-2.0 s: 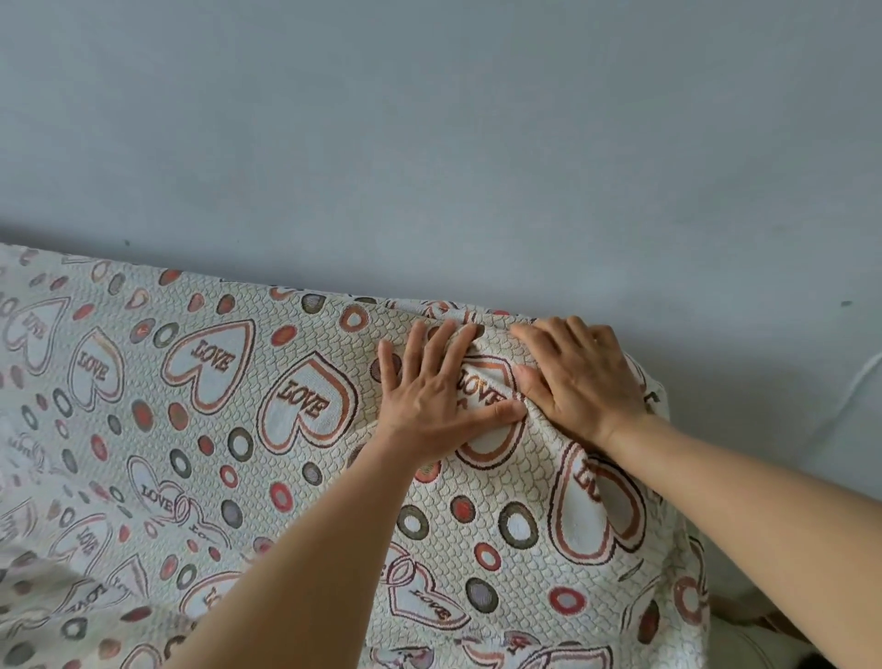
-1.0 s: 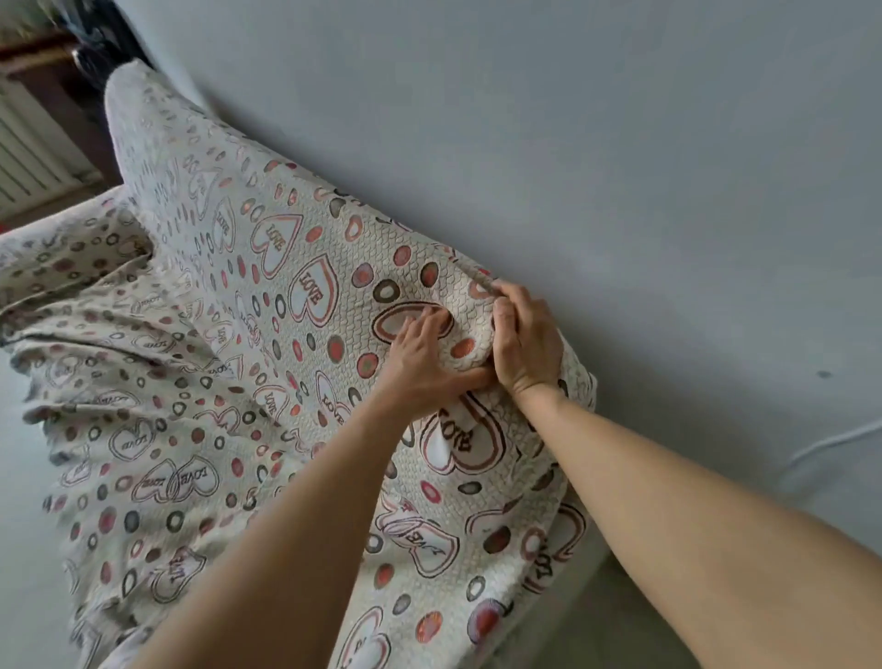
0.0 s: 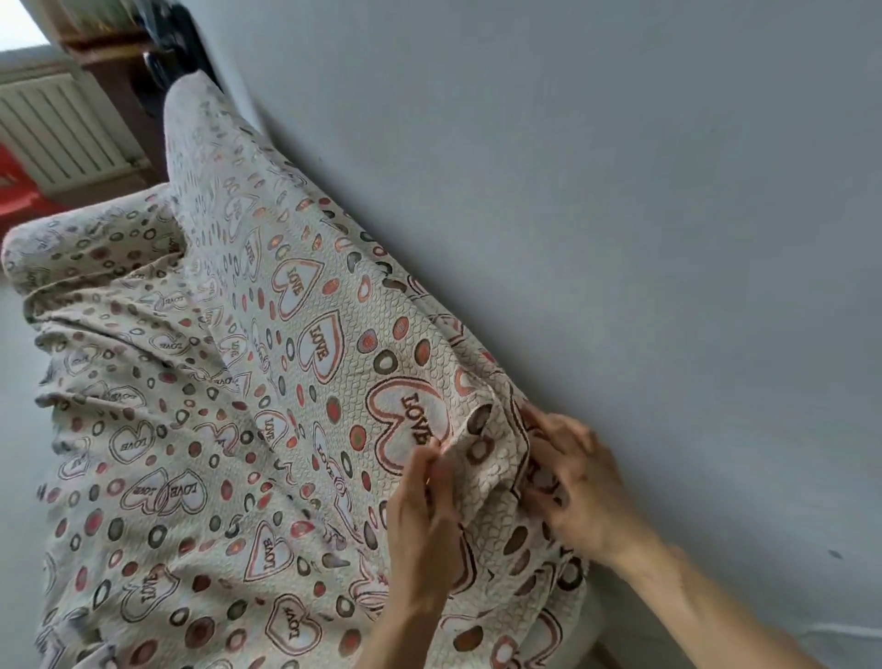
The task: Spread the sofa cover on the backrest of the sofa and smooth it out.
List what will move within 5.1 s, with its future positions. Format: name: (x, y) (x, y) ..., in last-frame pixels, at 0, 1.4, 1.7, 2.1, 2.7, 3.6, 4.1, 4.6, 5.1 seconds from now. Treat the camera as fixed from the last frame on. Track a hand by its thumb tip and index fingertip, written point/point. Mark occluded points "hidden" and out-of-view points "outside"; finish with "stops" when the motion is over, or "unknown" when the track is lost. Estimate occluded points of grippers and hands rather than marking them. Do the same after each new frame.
heart-patterned sofa cover: (276, 414) (344, 438) (351, 448) (355, 454) (352, 455) (357, 466) (331, 476) (310, 506) (304, 501)
left hand: (448, 457)/(453, 473) (531, 469)/(537, 465) (568, 475)/(547, 458) (579, 518)/(561, 511) (585, 565)/(595, 545) (605, 589)/(611, 589) (589, 610)/(601, 592) (506, 581)/(518, 574) (526, 627)/(522, 624)
right hand: (512, 490)/(509, 419) (580, 486)/(566, 463) (587, 464)/(573, 452) (588, 466)/(566, 459) (590, 479)/(577, 481) (606, 525)/(591, 525) (609, 553)/(580, 517) (541, 570)/(531, 549) (548, 598)/(525, 592)

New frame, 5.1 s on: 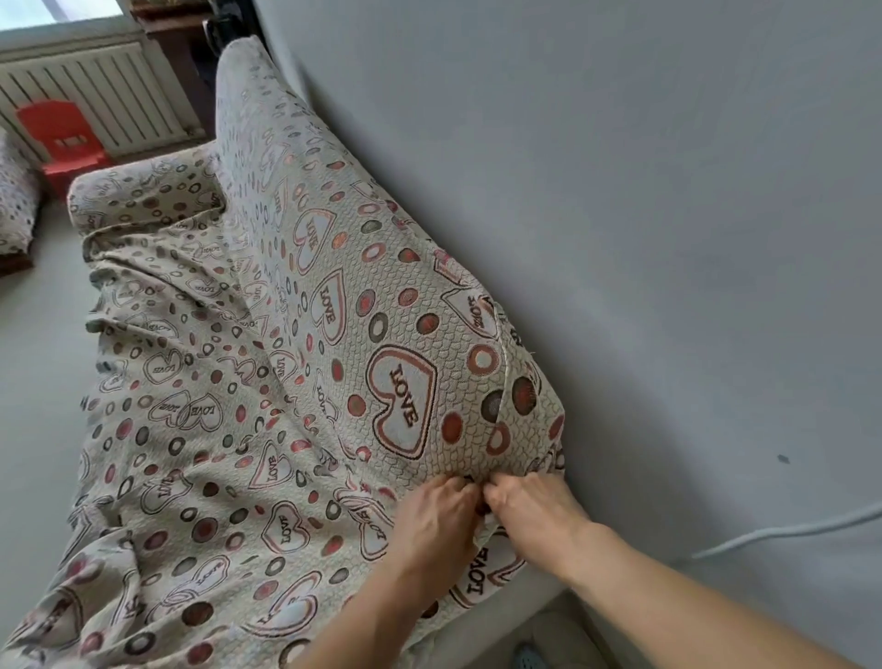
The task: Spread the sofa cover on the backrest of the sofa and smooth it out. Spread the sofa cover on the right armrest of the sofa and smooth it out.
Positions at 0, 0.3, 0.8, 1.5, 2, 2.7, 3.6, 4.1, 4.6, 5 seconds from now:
heart-patterned sofa cover: (292, 379) (288, 384) (291, 400) (299, 419) (308, 428) (341, 447) (365, 449) (365, 439) (350, 462) (340, 473)
left hand: (481, 516)/(478, 513) (477, 520)/(477, 513) (424, 535)/(428, 509) (465, 546)/(466, 542) (464, 533)/(463, 525) (472, 542)/(473, 540) (522, 534)/(529, 507) (514, 563)/(523, 549) (510, 576)/(517, 562) (467, 576)/(473, 569)
right hand: (505, 492)/(486, 490) (505, 483)/(487, 486) (493, 519)/(501, 484) (498, 525)/(481, 484) (507, 485)/(503, 497) (536, 513)/(543, 541) (547, 466)/(542, 473) (546, 514)/(542, 514) (538, 526)/(532, 515) (520, 528)/(519, 506)

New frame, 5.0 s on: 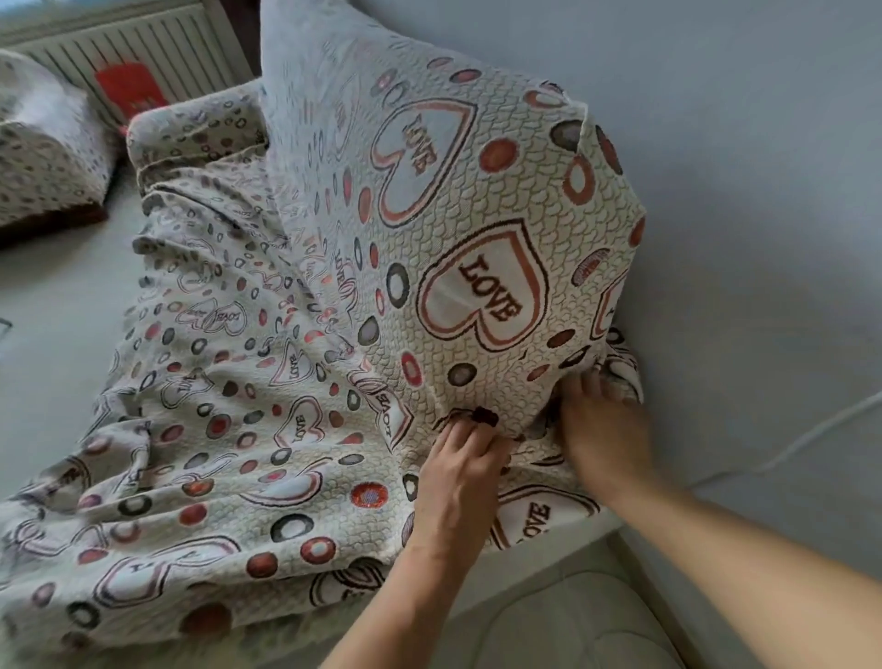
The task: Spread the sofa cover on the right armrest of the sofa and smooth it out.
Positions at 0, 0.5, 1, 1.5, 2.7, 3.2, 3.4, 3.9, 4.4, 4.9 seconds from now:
heart-patterned sofa cover: (345, 324) (326, 302) (321, 294) (322, 308) (318, 346) (322, 333) (320, 332) (315, 331) (285, 348) (219, 351)
left hand: (498, 457)/(508, 452) (431, 479)/(441, 418) (430, 451)/(441, 444) (423, 439)/(435, 439) (362, 463)/(372, 457) (368, 608)/(367, 532) (350, 557)/(347, 542) (299, 609)/(288, 559) (199, 576)/(211, 579) (68, 550)/(71, 532)
right hand: (573, 415)/(572, 391) (485, 469)/(476, 428) (453, 443)/(464, 435) (446, 447)/(455, 430) (494, 498)/(477, 462) (412, 565)/(388, 508) (379, 585)/(387, 546) (367, 505)/(376, 510) (242, 589)/(254, 554) (257, 477)/(266, 472)

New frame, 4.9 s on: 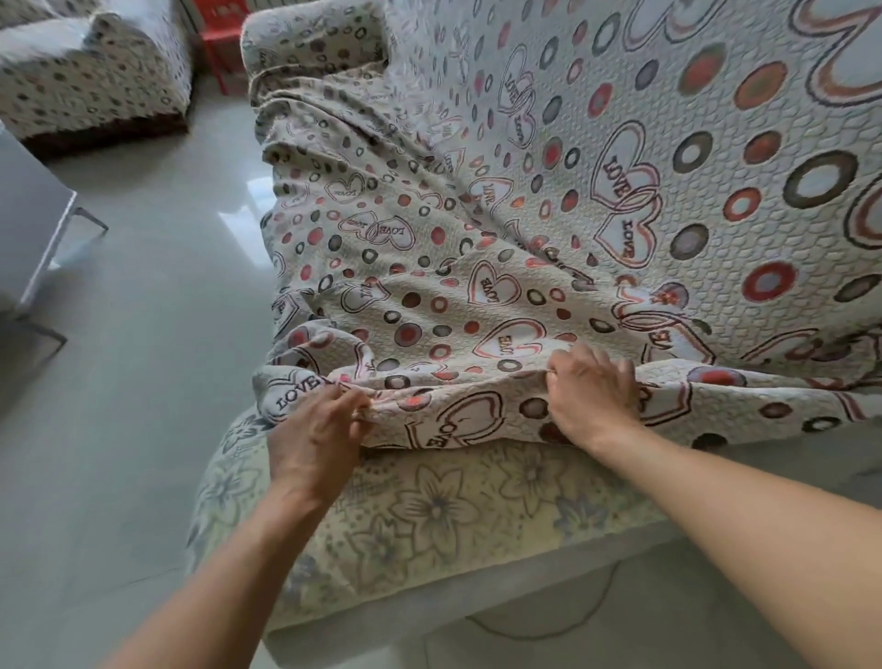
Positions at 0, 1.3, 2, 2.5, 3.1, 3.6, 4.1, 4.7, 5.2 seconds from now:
heart-patterned sofa cover: (537, 234) (456, 235) (358, 260) (303, 377) (319, 426) (340, 420) (319, 446) (336, 442) (321, 454)
left hand: (367, 418)/(367, 402) (337, 355)/(346, 349) (213, 450)/(184, 481) (160, 628)/(156, 631) (183, 570)/(203, 524) outside outside/(208, 651) outside (220, 580)/(224, 585)
right hand: (555, 371)/(551, 368) (432, 357)/(437, 351) (263, 460)/(304, 430) (236, 652)/(262, 633) (246, 591)/(263, 544) outside outside outside (205, 631)/(241, 588)

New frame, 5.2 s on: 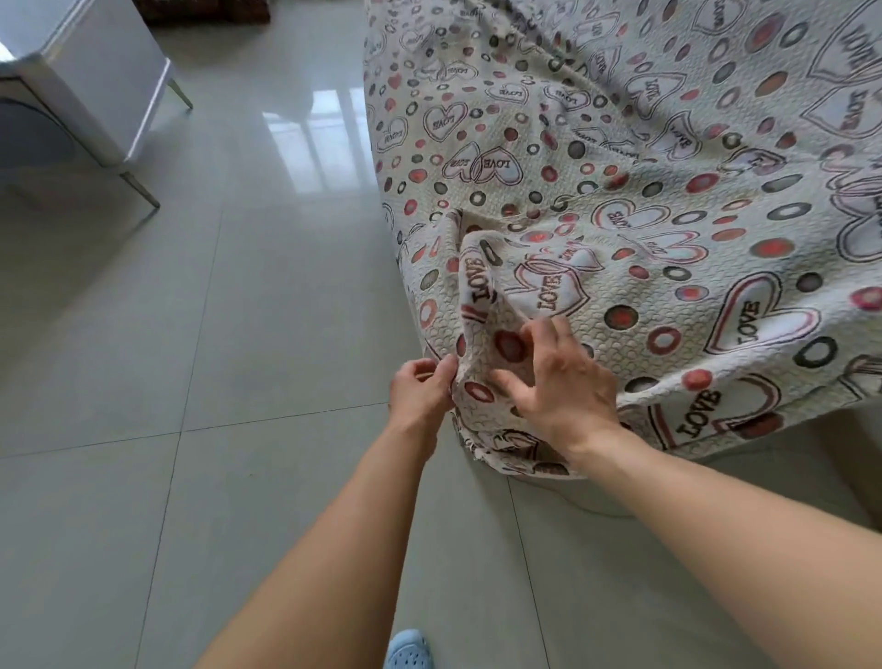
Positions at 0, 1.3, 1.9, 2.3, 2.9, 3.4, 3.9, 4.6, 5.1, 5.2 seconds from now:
heart-patterned sofa cover: (613, 228) (602, 258) (573, 246) (575, 252) (628, 310) (611, 333) (705, 264) (814, 223) (867, 180) (855, 181)
left hand: (455, 356)/(446, 367) (468, 414)/(466, 427) (427, 349)/(423, 367) (446, 373)/(452, 377) (511, 463)/(487, 443) (524, 487)/(515, 493) (705, 469)/(703, 432) outside outside outside
right hand: (491, 365)/(518, 338) (458, 376)/(486, 371) (463, 376)/(482, 346) (505, 416)/(490, 373) (610, 436)/(590, 423) (619, 467)/(587, 440) (768, 456)/(744, 419) outside outside outside

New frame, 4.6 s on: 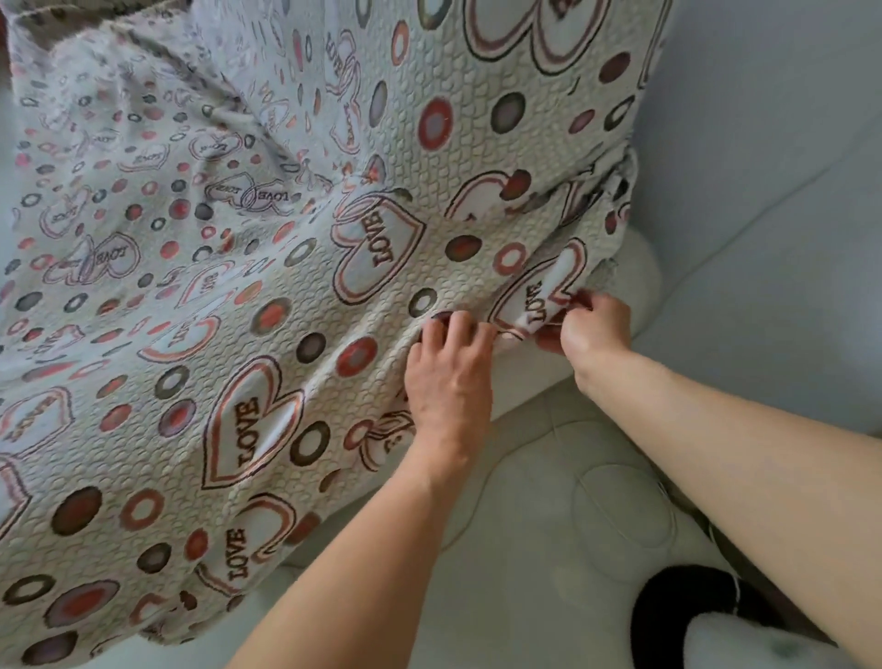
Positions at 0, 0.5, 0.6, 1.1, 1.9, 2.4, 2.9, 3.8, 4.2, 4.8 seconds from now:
heart-patterned sofa cover: (289, 276) (310, 218) (314, 218) (342, 193) (411, 244) (406, 234) (426, 230) (432, 239) (440, 249) (452, 265)
left hand: (478, 372)/(482, 337) (418, 266)/(422, 286) (418, 266)/(421, 286) (449, 275)/(449, 284) (628, 339)/(609, 274) (566, 268)/(569, 276) (667, 319)/(635, 262) (671, 318)/(659, 304) (652, 331)/(645, 326) (613, 386)/(632, 347)
right hand: (573, 308)/(553, 293) (543, 292)/(540, 297) (529, 284)/(536, 287) (636, 321)/(626, 324) (761, 295)/(738, 303) (628, 268)/(630, 265) (696, 263)/(702, 245) (680, 291)/(675, 302) (673, 315)/(667, 319) (673, 322)/(670, 328)

